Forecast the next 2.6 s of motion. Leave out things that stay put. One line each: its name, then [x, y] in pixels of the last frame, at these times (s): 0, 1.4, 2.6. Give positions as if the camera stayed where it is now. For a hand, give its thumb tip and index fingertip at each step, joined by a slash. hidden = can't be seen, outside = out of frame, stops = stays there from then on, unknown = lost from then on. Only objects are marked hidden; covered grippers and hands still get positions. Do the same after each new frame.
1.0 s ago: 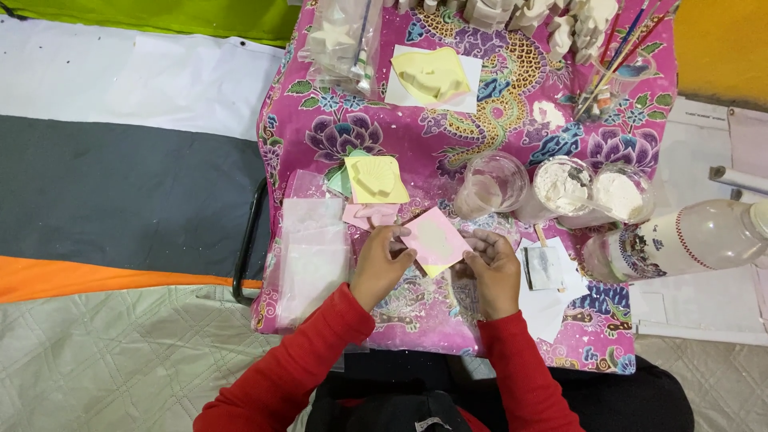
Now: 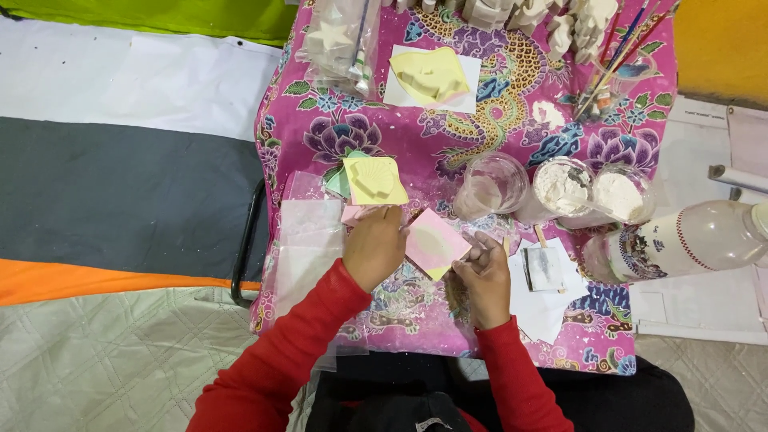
left hand: [404, 233]/[398, 226] [405, 227]/[404, 221] [324, 224]/[306, 213]
right hand: [457, 264]/[479, 234] [471, 258]/[486, 230] [331, 306]/[332, 273]

